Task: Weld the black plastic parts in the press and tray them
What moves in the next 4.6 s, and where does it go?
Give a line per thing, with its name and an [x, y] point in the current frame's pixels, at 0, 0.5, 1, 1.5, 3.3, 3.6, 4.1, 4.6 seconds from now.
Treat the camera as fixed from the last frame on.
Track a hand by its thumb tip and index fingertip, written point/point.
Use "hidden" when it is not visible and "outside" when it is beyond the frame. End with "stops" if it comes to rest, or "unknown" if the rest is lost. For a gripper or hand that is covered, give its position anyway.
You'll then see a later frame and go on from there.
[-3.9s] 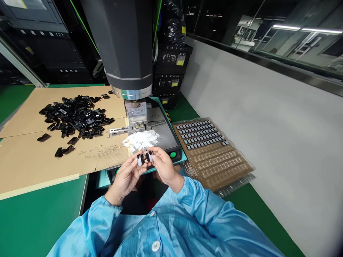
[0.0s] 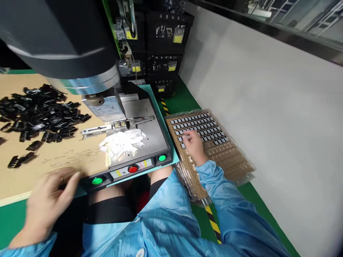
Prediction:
black plastic shell: [14, 162] [14, 162] [14, 162] [14, 162] [14, 162] [15, 158] [28, 159] [33, 161]
black plastic shell: [28, 158] [28, 158] [28, 158] [28, 158] [28, 158] [28, 158] [41, 152] [43, 155]
small white plastic insert: hidden hidden [121, 143] [114, 126] hidden hidden hidden hidden
small white plastic insert: hidden hidden [145, 142] [133, 122] hidden hidden hidden hidden
right hand: [185, 137]/[184, 134] [140, 146]/[141, 143] [147, 142]/[147, 143] [136, 126]/[133, 125] [138, 135]/[134, 135] [92, 152]/[85, 151] [42, 158]/[38, 149] [49, 157]/[43, 154]

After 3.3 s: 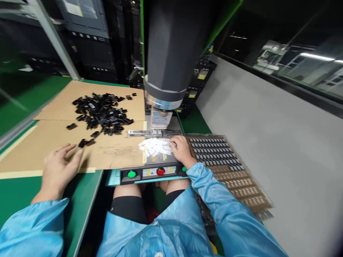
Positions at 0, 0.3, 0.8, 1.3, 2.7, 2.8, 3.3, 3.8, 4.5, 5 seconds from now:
black plastic shell: [83, 143] [83, 141] [92, 144] [95, 146] [157, 131] stops
black plastic shell: [90, 142] [90, 142] [100, 141] [104, 143] [161, 132] stops
right hand: [172, 144]/[169, 144] [140, 149]/[135, 147] [100, 146]/[100, 138] [108, 146]/[104, 142] [187, 169]/[186, 154] [187, 170]/[186, 155] [165, 155]/[171, 139] [160, 154]/[162, 140] [160, 158]/[155, 152] [165, 156]/[160, 148]

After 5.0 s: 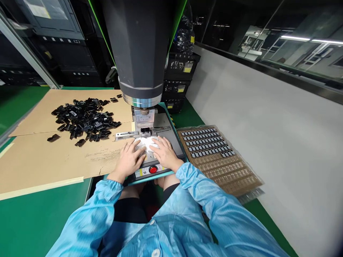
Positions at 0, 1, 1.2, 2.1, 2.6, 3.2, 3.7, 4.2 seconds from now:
black plastic shell: [143, 130] [143, 130] [143, 130] [143, 130] [143, 131] [141, 137] [145, 161] [143, 163]
black plastic shell: [147, 130] [147, 130] [147, 130] [147, 130] [149, 130] [152, 136] [150, 159] [154, 159]
left hand: [144, 155]/[146, 149] [147, 162]/[152, 159] [148, 162]/[152, 160] [147, 152]/[138, 139] [144, 136]/[140, 130] [143, 140]/[140, 135] [148, 167]/[143, 159] [142, 166]/[142, 159]
right hand: [154, 154]/[148, 147] [155, 152]/[150, 146] [155, 152]/[150, 146] [153, 149]/[155, 137] [149, 135]/[151, 128] [151, 138]/[150, 133] [149, 163]/[149, 154] [154, 160]/[154, 152]

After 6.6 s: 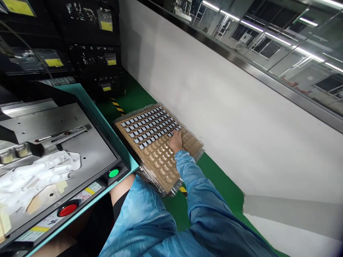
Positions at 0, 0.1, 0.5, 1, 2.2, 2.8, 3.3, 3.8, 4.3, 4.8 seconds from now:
small white plastic insert: hidden hidden hidden hidden hidden [76, 160] outside [9, 153] hidden hidden
small white plastic insert: hidden hidden hidden hidden [99, 161] [93, 160] [73, 161] [32, 144] hidden hidden
right hand: [171, 138]/[173, 132] [170, 138]/[172, 132] [167, 137]/[167, 133] [125, 143]/[122, 140] [105, 165]/[100, 164] [98, 161]/[99, 162] [79, 165]/[81, 165] [34, 148]/[33, 146] [35, 155]/[18, 147] outside

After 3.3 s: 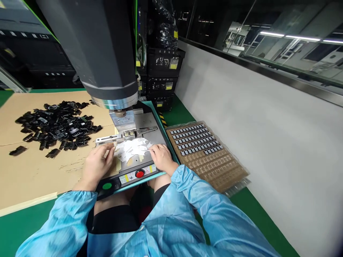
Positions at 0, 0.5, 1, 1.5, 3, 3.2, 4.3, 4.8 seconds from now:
black plastic shell: [53, 153] [53, 153] [53, 153] [49, 151] [70, 161] [99, 145] [127, 132] hidden
black plastic shell: hidden hidden hidden hidden [107, 148] [131, 136] [132, 132] hidden
small white plastic insert: [114, 146] [127, 134] hidden hidden hidden hidden hidden hidden
small white plastic insert: [149, 148] [135, 132] hidden hidden hidden hidden hidden hidden
left hand: [115, 150]/[114, 147] [127, 137]/[128, 138] [129, 141]/[130, 135] [57, 150]/[50, 146] [71, 165]/[73, 160] [99, 150]/[100, 146] [105, 179]/[103, 160] [106, 180]/[103, 162]
right hand: [152, 151]/[151, 152] [137, 135]/[135, 134] [135, 138]/[130, 132] [104, 147]/[99, 142] [113, 148]/[104, 145] [134, 139]/[129, 136] [167, 159]/[164, 146] [156, 157]/[152, 147]

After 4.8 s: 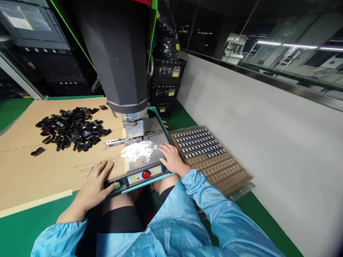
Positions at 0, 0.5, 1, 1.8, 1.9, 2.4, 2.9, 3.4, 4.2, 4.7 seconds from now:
black plastic shell: hidden hidden hidden [134, 136] [133, 135] [137, 156] [138, 165] [137, 168] stops
black plastic shell: hidden hidden hidden [140, 135] [140, 134] [143, 155] [145, 162] [144, 164] [148, 166] [150, 169]
small white plastic insert: hidden hidden hidden hidden hidden [139, 157] [141, 164] [135, 170] [135, 172] [139, 174]
small white plastic insert: hidden hidden hidden hidden hidden [141, 157] [142, 163] [147, 165] [146, 168] hidden
left hand: [115, 180]/[112, 163] [115, 179]/[112, 163] [129, 161]/[122, 149] [137, 137]/[134, 137] [137, 135]/[134, 136] [139, 162]/[136, 156] [142, 170]/[137, 164] [135, 169]/[136, 162] [134, 171]/[138, 163] [137, 173]/[138, 165]
right hand: [161, 159]/[158, 149] [154, 155]/[151, 147] [148, 153]/[149, 139] [137, 136]/[139, 133] [137, 134]/[138, 134] [144, 161]/[143, 153] [143, 168]/[144, 160] [146, 164]/[144, 157] [145, 171]/[146, 161] [143, 170]/[143, 168]

